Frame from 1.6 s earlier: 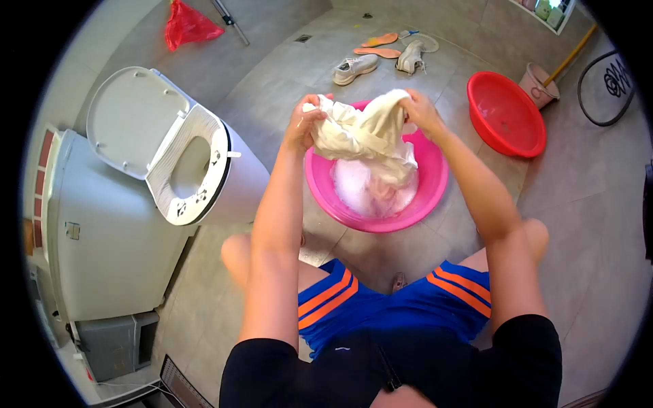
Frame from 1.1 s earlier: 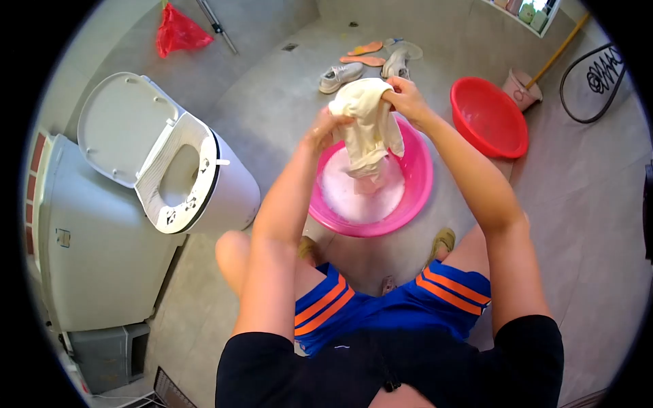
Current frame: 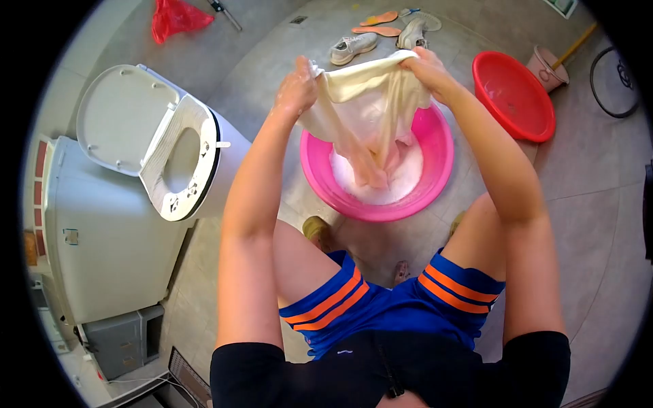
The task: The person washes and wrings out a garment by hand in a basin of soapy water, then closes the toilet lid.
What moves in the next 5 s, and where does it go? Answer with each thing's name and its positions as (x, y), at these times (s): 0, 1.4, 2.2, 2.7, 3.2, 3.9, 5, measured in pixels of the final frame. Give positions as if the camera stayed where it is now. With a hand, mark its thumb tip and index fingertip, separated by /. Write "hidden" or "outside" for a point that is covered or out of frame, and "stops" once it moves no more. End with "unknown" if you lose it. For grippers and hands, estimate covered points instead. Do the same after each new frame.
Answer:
cream white garment: (367, 107) (363, 106) (363, 107) (351, 111) (374, 127) (367, 105) (388, 128)
left hand: (321, 78)/(304, 66) (314, 105)/(308, 108) (365, 86)/(382, 71) (360, 98)/(380, 84) (389, 107)/(374, 98) (365, 84)/(378, 79) (400, 94)/(387, 93)
right hand: (403, 59)/(401, 60) (379, 75)/(374, 58) (360, 37)/(365, 39) (353, 44)/(338, 55) (356, 72)/(368, 65) (364, 57)/(358, 31) (364, 69)/(366, 55)

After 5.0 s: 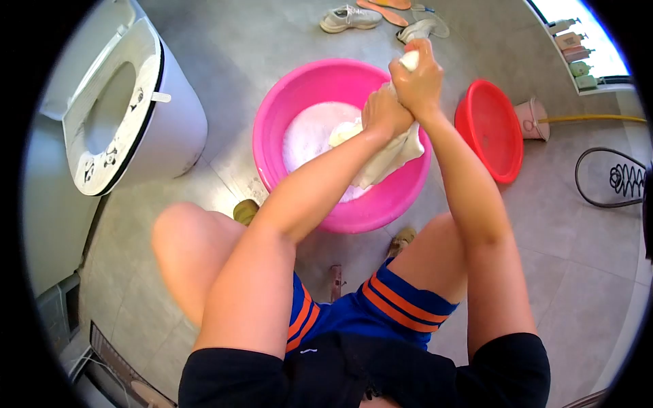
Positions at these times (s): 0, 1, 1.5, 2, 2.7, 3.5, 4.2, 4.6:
cream white garment: (390, 141) (432, 96) (433, 116) (432, 94) (403, 109) (407, 136) (427, 88) (414, 85)
left hand: (419, 107)/(400, 96) (380, 115)/(356, 103) (373, 64)/(393, 68) (429, 124)/(429, 110) (390, 166)/(398, 157) (367, 73)/(411, 89) (405, 69)/(398, 51) (371, 50)/(398, 54)
right hand: (396, 61)/(408, 46) (440, 85)/(450, 70) (476, 117)/(459, 97) (428, 76)/(420, 73) (395, 92)/(393, 84) (405, 139)/(423, 116) (453, 78)/(431, 75) (448, 75)/(431, 70)

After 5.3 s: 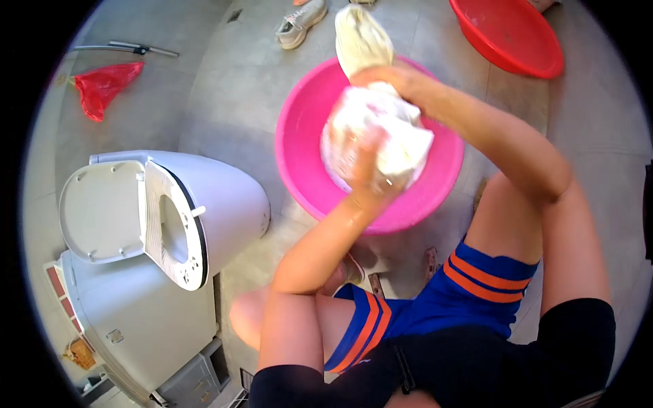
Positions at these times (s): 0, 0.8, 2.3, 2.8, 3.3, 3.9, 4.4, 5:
cream white garment: (375, 110) (390, 127) (267, 149) (294, 158) (309, 160) (339, 104) (330, 82) (316, 16)
pink plastic basin: (367, 148) (367, 148) (370, 141) (391, 136) (425, 104) (397, 41) (388, 34) (388, 34)
left hand: (411, 149)/(379, 129) (427, 168)/(422, 170) (213, 180)/(227, 142) (231, 191)/(251, 150) (235, 186)/(259, 143) (280, 114)/(303, 90) (283, 95)/(300, 74) (269, 32)/(290, 14)
right hand: (352, 80)/(348, 83) (367, 112)/(372, 103) (446, 160)/(448, 154) (471, 140)/(469, 135) (505, 113)/(506, 110) (437, 84)/(442, 87) (411, 298)/(409, 305) (423, 239)/(410, 253)

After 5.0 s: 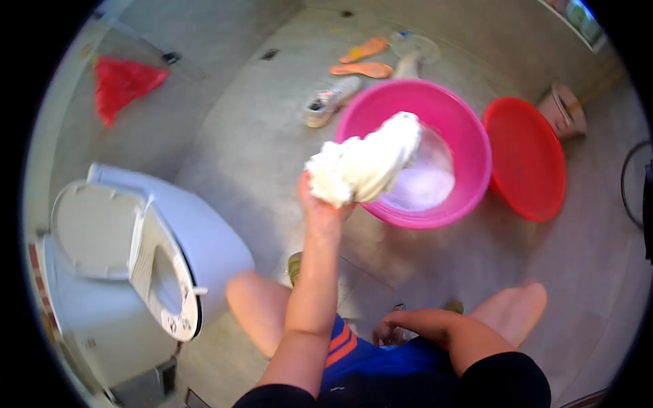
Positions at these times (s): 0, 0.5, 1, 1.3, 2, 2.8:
cream white garment: (362, 161) (356, 136) (420, 120) (450, 100) (385, 106) (348, 114)
white toilet lid: (95, 231) (95, 231) (95, 231) (91, 227) (146, 270) (174, 270)
left hand: (311, 163)/(336, 144) (307, 132)/(319, 117) (286, 153)/(269, 115) (86, 171)/(83, 170) (139, 268)/(132, 255) (158, 256)/(145, 261)
right hand: (390, 346)/(377, 353) (390, 234)/(367, 226) (435, 105)/(411, 86) (467, 95)/(447, 83) (392, 99)/(392, 90) (351, 104)/(353, 91)

